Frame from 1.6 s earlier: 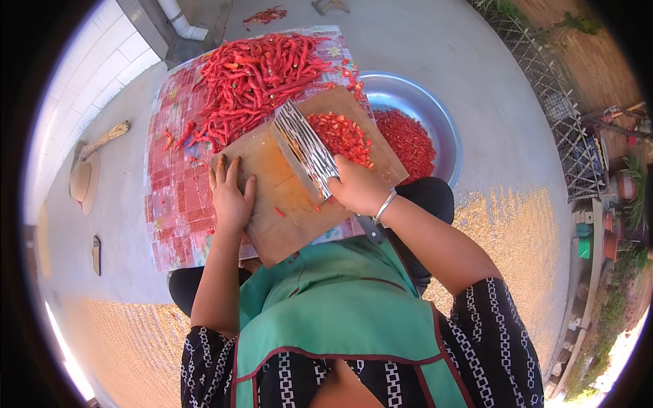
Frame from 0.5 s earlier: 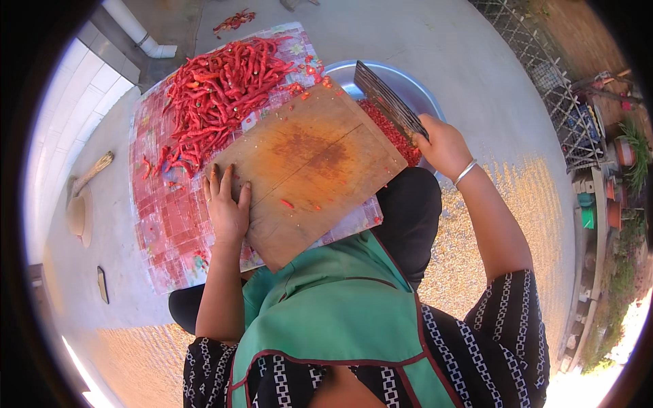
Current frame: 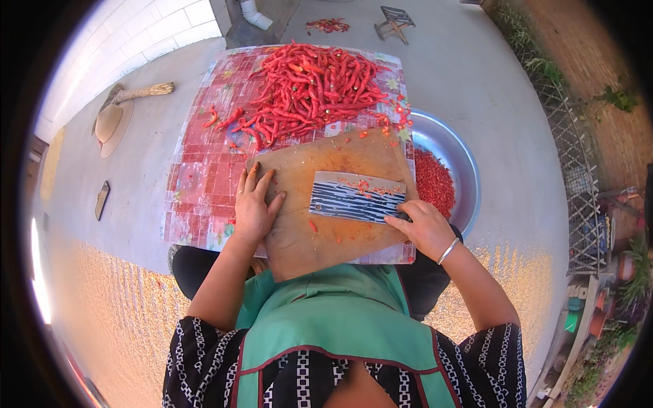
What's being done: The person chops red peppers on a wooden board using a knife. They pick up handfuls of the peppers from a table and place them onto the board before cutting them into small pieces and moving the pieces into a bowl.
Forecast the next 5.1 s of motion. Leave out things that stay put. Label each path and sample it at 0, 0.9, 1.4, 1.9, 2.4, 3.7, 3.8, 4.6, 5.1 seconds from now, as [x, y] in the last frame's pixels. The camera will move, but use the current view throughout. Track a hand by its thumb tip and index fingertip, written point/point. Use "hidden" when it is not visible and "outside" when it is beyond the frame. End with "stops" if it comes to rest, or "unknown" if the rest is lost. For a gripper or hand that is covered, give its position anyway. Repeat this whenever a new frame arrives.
cleaver with striped blade: [362, 200] [227, 203] stops
bunch of red chili peppers: hidden [229, 117] [212, 142] [195, 144] [201, 144] [197, 147] [199, 146] [218, 158] [211, 148]
left hand: [282, 195]/[271, 171] [196, 139]/[192, 131] [210, 139]/[229, 125] [190, 131]/[206, 127] [205, 134]/[215, 131] [198, 133]/[206, 122] [199, 132]/[208, 125] [216, 135]/[227, 134] [213, 133]/[221, 124]
right hand: [408, 225]/[391, 216] [238, 120]/[231, 114] [217, 149]/[217, 151] [242, 103]/[241, 91] [244, 125]/[244, 115] [244, 103]/[240, 96] [260, 125]/[263, 116] [230, 143]/[218, 140] [217, 138]/[213, 130]

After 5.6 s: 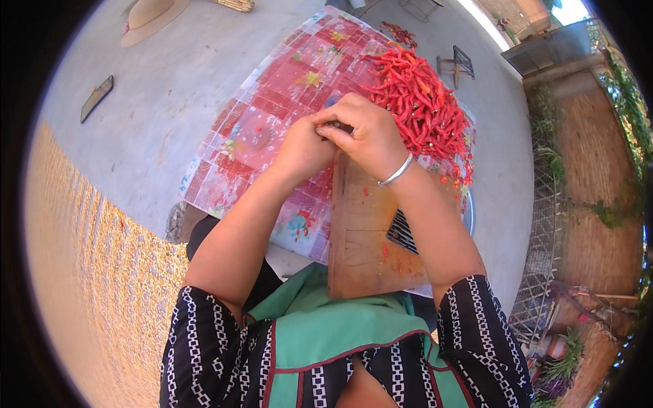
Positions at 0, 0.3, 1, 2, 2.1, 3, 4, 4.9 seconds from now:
bunch of red chili peppers: [314, 112] [310, 109] [317, 122] [328, 126] [318, 126] [313, 117] [316, 121] [272, 102]
left hand: [341, 134]/[345, 126] [335, 104]/[331, 93] [334, 104]/[336, 102] [330, 96]/[342, 98] [314, 95]/[327, 97] [328, 95]/[333, 97] [323, 93]/[332, 93] [277, 74]/[280, 77]
right hand: [326, 130]/[317, 116] [397, 114]/[393, 103] [385, 112]/[385, 105] [335, 116]/[338, 102] [337, 123]/[332, 116] [389, 88]/[387, 83] [377, 85]/[372, 77] [337, 123]/[342, 117]

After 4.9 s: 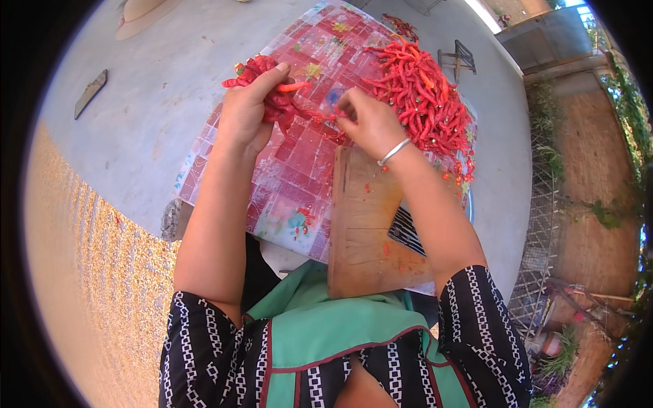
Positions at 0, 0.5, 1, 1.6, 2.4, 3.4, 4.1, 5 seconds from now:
bunch of red chili peppers: [272, 94] [296, 105] [317, 106] [299, 104] [326, 125] [330, 120] [320, 114] [313, 106]
left hand: [278, 65]/[282, 68] [310, 81]/[312, 82] [327, 89]/[335, 87] [325, 85]/[316, 90] [340, 99]/[348, 97] [351, 121]/[348, 104] [346, 113]/[345, 104] [328, 97]/[328, 92]
right hand: [340, 117]/[345, 110] [351, 98]/[353, 90] [335, 88]/[335, 83] [385, 129]/[391, 111] [361, 126]/[349, 118] [364, 110]/[360, 99] [406, 121]/[398, 107] [395, 91]/[382, 78]

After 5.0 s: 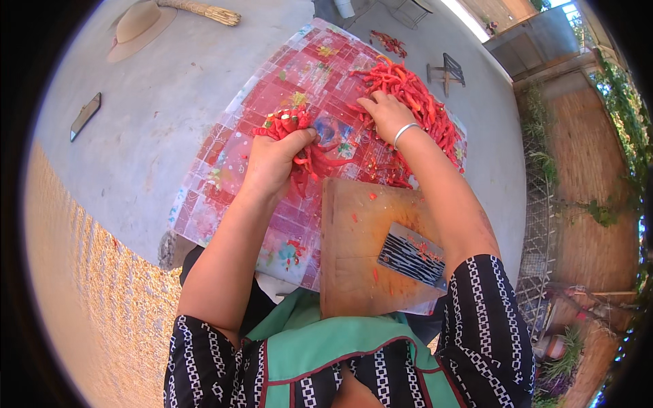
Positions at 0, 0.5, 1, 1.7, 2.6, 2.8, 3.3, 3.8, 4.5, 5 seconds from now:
bunch of red chili peppers: [296, 140] [300, 142] [307, 141] [301, 140] [274, 131] [271, 132] [277, 135] [280, 132] [268, 132] [308, 141]
left hand: [310, 130]/[310, 125] [318, 133]/[315, 126] [323, 134]/[326, 121] [309, 125]/[315, 116] [279, 109]/[284, 107] [279, 110]/[284, 109] [287, 113]/[288, 111] [295, 115]/[293, 111] [279, 110]/[279, 108] [319, 132]/[318, 122]
right hand: [380, 114]/[366, 102] [361, 124]/[360, 113] [330, 127]/[325, 121] [348, 118]/[356, 107] [372, 150]/[367, 137] [362, 152]/[360, 139] [367, 140]/[368, 129] [348, 128]/[348, 119] [389, 135]/[375, 125] [331, 126]/[327, 114]

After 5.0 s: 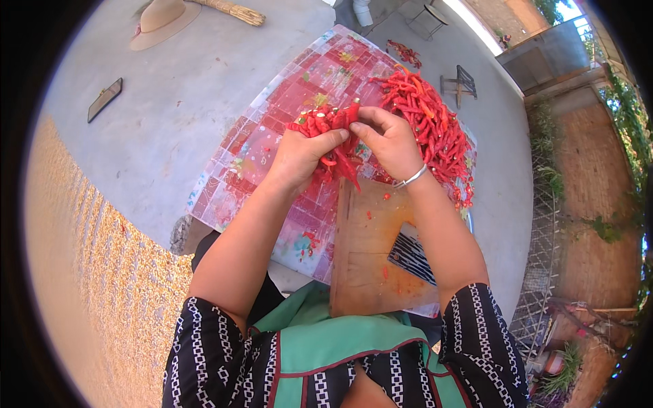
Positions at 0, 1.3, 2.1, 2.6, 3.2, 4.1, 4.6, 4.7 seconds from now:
cleaver with striped blade: [413, 255] [413, 255] [413, 255] [438, 268] [455, 208] [439, 197] [442, 230] [440, 223]
bunch of red chili peppers: [331, 139] [328, 141] [335, 184] [339, 209] [393, 229] [421, 243] [414, 244] [424, 234]
left hand: [342, 131]/[342, 122] [342, 136]/[344, 125] [404, 235]/[402, 223] [341, 221]/[344, 190] [420, 242]/[420, 224] [416, 255]/[420, 248] [414, 257]/[421, 248] [418, 250]/[423, 243]
right hand: [353, 127]/[350, 116] [346, 136]/[347, 129] [424, 231]/[428, 213] [445, 292]/[453, 282] [446, 224]/[437, 211] [461, 225]/[464, 212] [451, 265]/[460, 248] [450, 272]/[457, 256]

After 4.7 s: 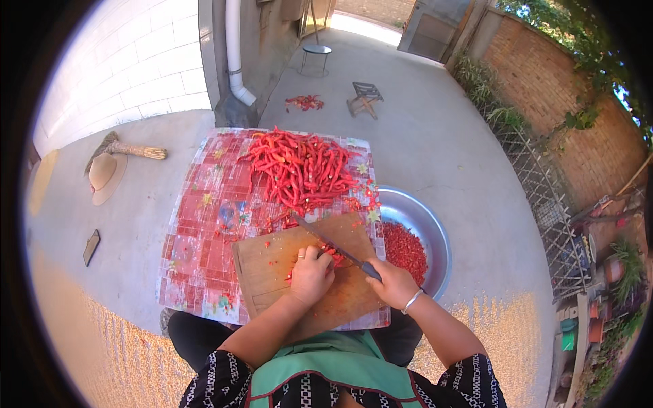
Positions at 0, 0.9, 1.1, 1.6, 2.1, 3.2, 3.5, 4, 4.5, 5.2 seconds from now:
cleaver with striped blade: [329, 243] [329, 246] [339, 256] [327, 240] [317, 235] [312, 240] [320, 235] [317, 256] [321, 255] [315, 254]
bunch of red chili peppers: [325, 259] [329, 266] [330, 268] [328, 264] [326, 265] [322, 271] [317, 273] [319, 275] [317, 275] [314, 278]
right hand: [367, 280]/[368, 262] [373, 283]/[373, 274] [377, 288]/[377, 279] [365, 277]/[366, 268] [350, 268]/[351, 260] [352, 276]/[352, 267] [346, 265]/[350, 255] [359, 287]/[359, 278] [363, 289]/[364, 280] [357, 284]/[356, 277]

